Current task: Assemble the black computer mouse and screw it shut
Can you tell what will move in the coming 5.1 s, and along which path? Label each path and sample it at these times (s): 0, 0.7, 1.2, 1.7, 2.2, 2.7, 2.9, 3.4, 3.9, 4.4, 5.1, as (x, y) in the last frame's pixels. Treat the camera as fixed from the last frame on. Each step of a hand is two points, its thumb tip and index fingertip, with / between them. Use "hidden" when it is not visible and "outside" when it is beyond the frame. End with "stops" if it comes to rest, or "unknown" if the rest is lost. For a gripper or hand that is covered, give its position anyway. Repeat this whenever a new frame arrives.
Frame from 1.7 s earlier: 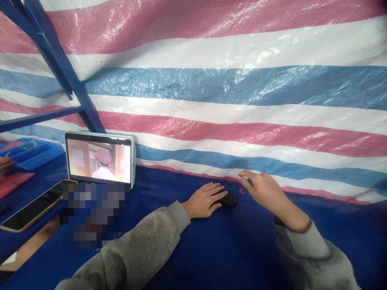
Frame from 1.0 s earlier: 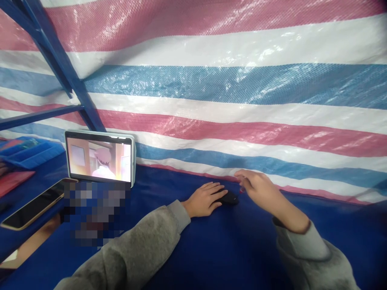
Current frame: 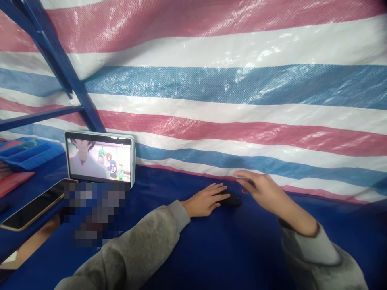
right hand: (241, 180)/(232, 176) (245, 180)/(239, 169) (250, 179)/(243, 169) (247, 180)/(250, 185) (245, 180)/(244, 181) (247, 179)/(245, 182) (246, 180)/(246, 182) (252, 179)/(249, 181) (250, 181)/(245, 183) (250, 180)/(246, 181) (253, 179)/(247, 179)

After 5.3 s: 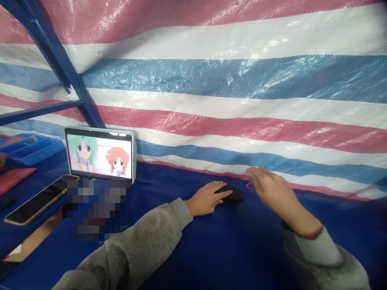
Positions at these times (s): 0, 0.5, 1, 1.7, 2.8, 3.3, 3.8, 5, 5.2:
right hand: (253, 175)/(247, 176) (243, 176)/(244, 175) (244, 175)/(247, 179) (244, 176)/(245, 177) (246, 175)/(244, 175) (241, 175)/(243, 176) (243, 176)/(244, 175) (245, 174)/(246, 175) (249, 174)/(246, 172)

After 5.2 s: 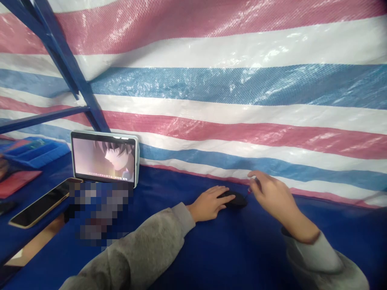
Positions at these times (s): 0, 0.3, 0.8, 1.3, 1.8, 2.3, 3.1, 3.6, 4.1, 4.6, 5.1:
small red and clear screwdriver: (251, 188) (250, 188) (250, 188) (251, 188) (251, 189) (252, 188) (250, 188) (260, 197) (242, 216) (240, 218) (236, 223)
black mouse top shell: (235, 201) (234, 201) (234, 202) (234, 201) (235, 202) (235, 201) (234, 202) (234, 200) (225, 193) (227, 195) (228, 198)
black mouse base: (235, 198) (234, 198) (234, 198) (234, 198) (235, 198) (235, 198) (234, 198) (234, 197) (225, 199) (226, 202) (226, 204)
left hand: (226, 206)/(235, 197) (226, 206)/(235, 197) (226, 206)/(235, 197) (226, 206)/(235, 197) (225, 206)/(235, 197) (226, 206)/(235, 197) (226, 206)/(235, 197) (225, 207)/(234, 194) (221, 190)/(224, 186) (218, 189)/(223, 188) (220, 197)/(225, 192)
right hand: (252, 179)/(249, 177) (251, 179)/(247, 176) (250, 179)/(248, 177) (251, 180)/(248, 178) (250, 180)/(248, 174) (255, 180)/(248, 173) (248, 179)/(247, 175) (258, 179)/(255, 171) (240, 199)/(239, 193) (234, 202)/(234, 187) (229, 204)/(229, 190)

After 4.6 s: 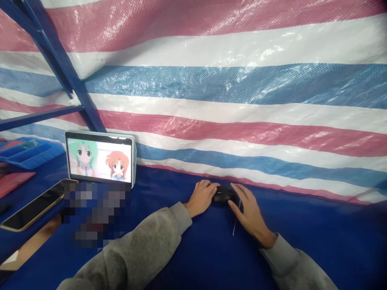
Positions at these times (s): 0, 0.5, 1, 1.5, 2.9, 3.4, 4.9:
small red and clear screwdriver: (237, 217) (233, 221) (233, 221) (233, 221) (236, 216) (237, 215) (240, 193)
black mouse base: (224, 201) (223, 203) (222, 203) (222, 203) (224, 195) (222, 191) (221, 188)
left hand: (216, 188)/(220, 187) (217, 196)/(222, 191) (217, 194)/(222, 191) (217, 194)/(221, 192) (217, 189)/(219, 183) (223, 199)/(224, 185) (218, 196)/(222, 187)
right hand: (231, 201)/(231, 186) (227, 203)/(226, 189) (226, 204)/(227, 189) (226, 204)/(227, 190) (234, 197)/(230, 188) (241, 193)/(239, 187) (241, 176)/(241, 180)

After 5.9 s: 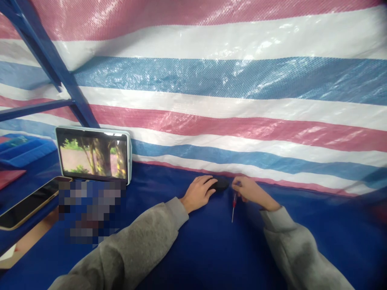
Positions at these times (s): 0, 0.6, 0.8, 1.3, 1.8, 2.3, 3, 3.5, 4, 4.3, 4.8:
small red and clear screwdriver: (235, 202) (232, 207) (232, 207) (232, 207) (232, 207) (232, 207) (234, 180) (232, 177) (236, 178) stops
left hand: (215, 190)/(218, 181) (215, 195)/(219, 182) (214, 195)/(219, 182) (214, 196)/(219, 182) (216, 192)/(218, 179) (215, 194)/(219, 182) (217, 195)/(220, 186) (217, 196)/(220, 188) stops
right hand: (233, 186)/(234, 188) (230, 188)/(228, 187) (230, 189)/(228, 187) (227, 191)/(227, 187) (224, 189)/(220, 177) (225, 193)/(220, 179) (243, 167)/(239, 165) (237, 171)/(231, 166) (237, 172)/(230, 169) (238, 171)/(231, 169) (241, 172)/(233, 166)

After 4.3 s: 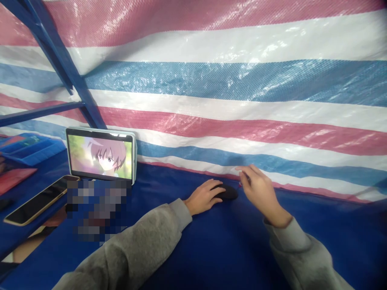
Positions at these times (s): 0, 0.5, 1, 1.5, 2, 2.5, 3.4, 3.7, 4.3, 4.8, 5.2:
small red and clear screwdriver: (242, 181) (242, 181) (246, 177) (248, 177) (230, 210) (221, 215) stops
black mouse top shell: (226, 194) (226, 194) (226, 193) (226, 193) (223, 187) (221, 188) (225, 195) (224, 190) (221, 183) stops
black mouse base: (226, 191) (226, 191) (226, 190) (226, 190) (223, 189) (221, 193) (223, 203) (222, 200) (221, 200) (221, 201) (223, 194)
right hand: (243, 173)/(236, 171) (245, 175)/(237, 169) (244, 173)/(239, 167) (249, 175)/(241, 165) (238, 212)/(226, 203) (229, 195)/(227, 184) (227, 202)/(226, 189) (231, 195)/(227, 184) (233, 191)/(228, 184) (235, 191)/(231, 184) (233, 194)/(229, 185)

